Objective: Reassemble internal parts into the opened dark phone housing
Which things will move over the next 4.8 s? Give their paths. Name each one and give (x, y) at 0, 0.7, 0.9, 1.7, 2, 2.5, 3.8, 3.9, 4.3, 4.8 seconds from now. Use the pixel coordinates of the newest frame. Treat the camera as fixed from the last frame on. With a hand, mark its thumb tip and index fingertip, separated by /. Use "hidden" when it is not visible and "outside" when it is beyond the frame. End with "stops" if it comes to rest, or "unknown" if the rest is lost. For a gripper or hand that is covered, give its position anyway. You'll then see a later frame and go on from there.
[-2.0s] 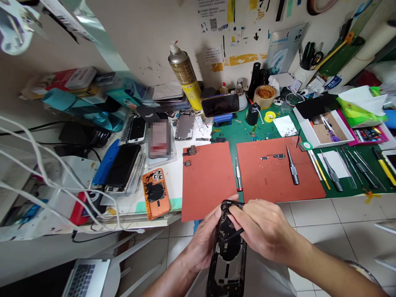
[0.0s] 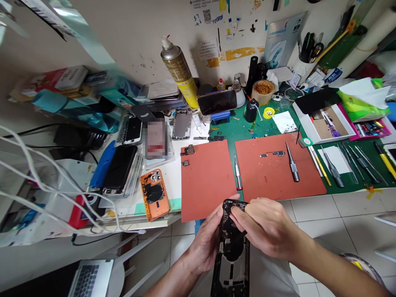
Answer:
dark phone housing: (232, 248) (230, 248) (229, 247) (233, 243) (228, 226) (226, 220) (224, 218) stops
black pry stick: (244, 234) (245, 239) (245, 240) (241, 232) (250, 232) (243, 232) (238, 222) stops
phone logic board: (225, 234) (225, 234) (225, 234) (225, 234) (225, 234) (225, 234) (225, 234) (225, 234) (214, 218) (215, 217)
left hand: (223, 207)/(236, 197) (222, 204)/(235, 196) (221, 204)/(234, 195) (218, 206)/(230, 192) (210, 199)/(220, 185) (205, 203)/(215, 185) (205, 200)/(215, 184) stops
right hand: (242, 217)/(233, 213) (245, 216)/(236, 216) (244, 218)/(240, 220) (239, 221)/(239, 231) (235, 227)/(230, 228) (225, 224)/(221, 229) (223, 215)/(227, 231) (222, 214)/(225, 227) (215, 220)/(227, 228) (215, 219)/(222, 222)

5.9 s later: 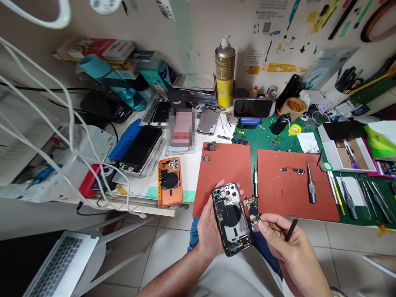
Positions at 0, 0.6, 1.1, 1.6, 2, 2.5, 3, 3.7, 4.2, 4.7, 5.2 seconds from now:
dark phone housing: (232, 219) (199, 238) (192, 236) (176, 244) (160, 251) (181, 241) (234, 227) (252, 227) (252, 226) (239, 204) (238, 200)
black pry stick: (291, 230) (235, 172) (221, 178) (202, 175) (188, 170) (254, 179) (332, 189) (327, 193) stops
phone logic board: (252, 211) (219, 170) (222, 169) (204, 166) (193, 165) stops
left hand: (213, 195)/(220, 182) (177, 219)/(188, 199) (174, 221)/(182, 200) (154, 232)/(166, 208) (132, 242)/(145, 218) (157, 227)/(170, 205) (229, 206)/(228, 188) (239, 193)/(244, 184) (249, 208)/(247, 189) (218, 214)/(213, 191) (230, 225)/(226, 215)
right hand: (259, 222)/(255, 219) (219, 173)/(223, 176) (223, 177)/(225, 175) (205, 176)/(207, 175) (190, 171)/(196, 171) (210, 212)/(221, 227) (343, 199)/(332, 193) (273, 243)/(255, 242) (268, 244)/(252, 246) (251, 216)/(241, 224) (250, 212)/(242, 221)

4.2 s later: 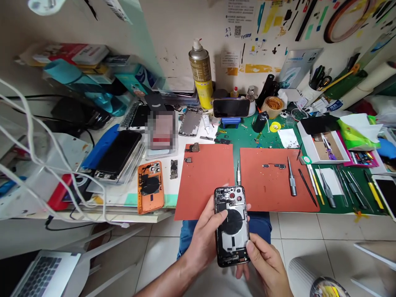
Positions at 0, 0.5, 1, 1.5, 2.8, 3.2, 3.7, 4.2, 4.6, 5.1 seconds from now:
dark phone housing: (231, 226) (221, 205) (221, 201) (224, 199) (220, 199) stops
left hand: (226, 208)/(228, 189) (199, 217)/(192, 194) (212, 227)/(208, 217) (215, 226)/(212, 216) (211, 221)/(211, 217) (209, 220)/(210, 219) (212, 221)/(211, 218) stops
right hand: (247, 242)/(233, 246) (232, 216)/(224, 225) (231, 212)/(226, 222) (235, 220)/(238, 221) (231, 228)/(229, 228) (234, 218)/(232, 221) stops

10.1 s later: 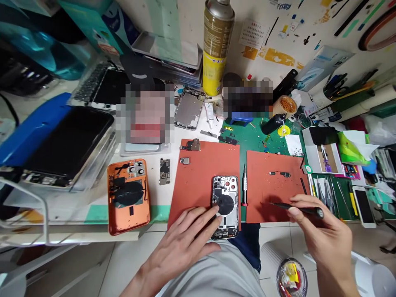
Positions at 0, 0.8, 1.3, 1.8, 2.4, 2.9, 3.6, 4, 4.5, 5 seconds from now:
black precision screwdriver: (302, 210) (257, 200) (252, 197) (241, 192) (242, 193) (244, 193) (246, 193) (249, 192) (265, 189) (282, 197)
left hand: (218, 243)/(219, 220) (236, 236)/(228, 200) (235, 233)/(228, 200) (234, 233)/(224, 211) (233, 232)/(226, 207) (234, 230)/(226, 205) (233, 229)/(226, 204) (234, 230)/(228, 200) (226, 215)/(228, 200) (244, 195)/(250, 203)
right hand: (290, 210)/(293, 210) (250, 203)/(255, 190) (246, 198)/(246, 186) (239, 196)/(234, 200) (239, 197)/(235, 195) (241, 198)/(237, 193) (241, 197)/(238, 190) (243, 194)/(243, 185) (261, 189)/(272, 184) (285, 193)/(288, 191)

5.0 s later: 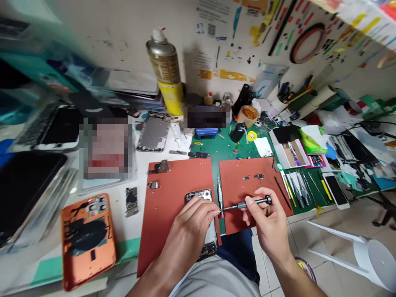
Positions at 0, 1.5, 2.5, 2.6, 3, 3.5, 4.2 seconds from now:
black precision screwdriver: (251, 203) (301, 214) (182, 252) stops
left hand: (213, 210)/(220, 216) (260, 157)/(262, 155) (179, 255)/(189, 243) stops
right hand: (251, 199)/(257, 196) (301, 213)/(307, 217) (207, 204)/(198, 205) (207, 204)/(198, 205) (206, 203)/(199, 208) (206, 203)/(200, 207) (213, 203)/(204, 209)

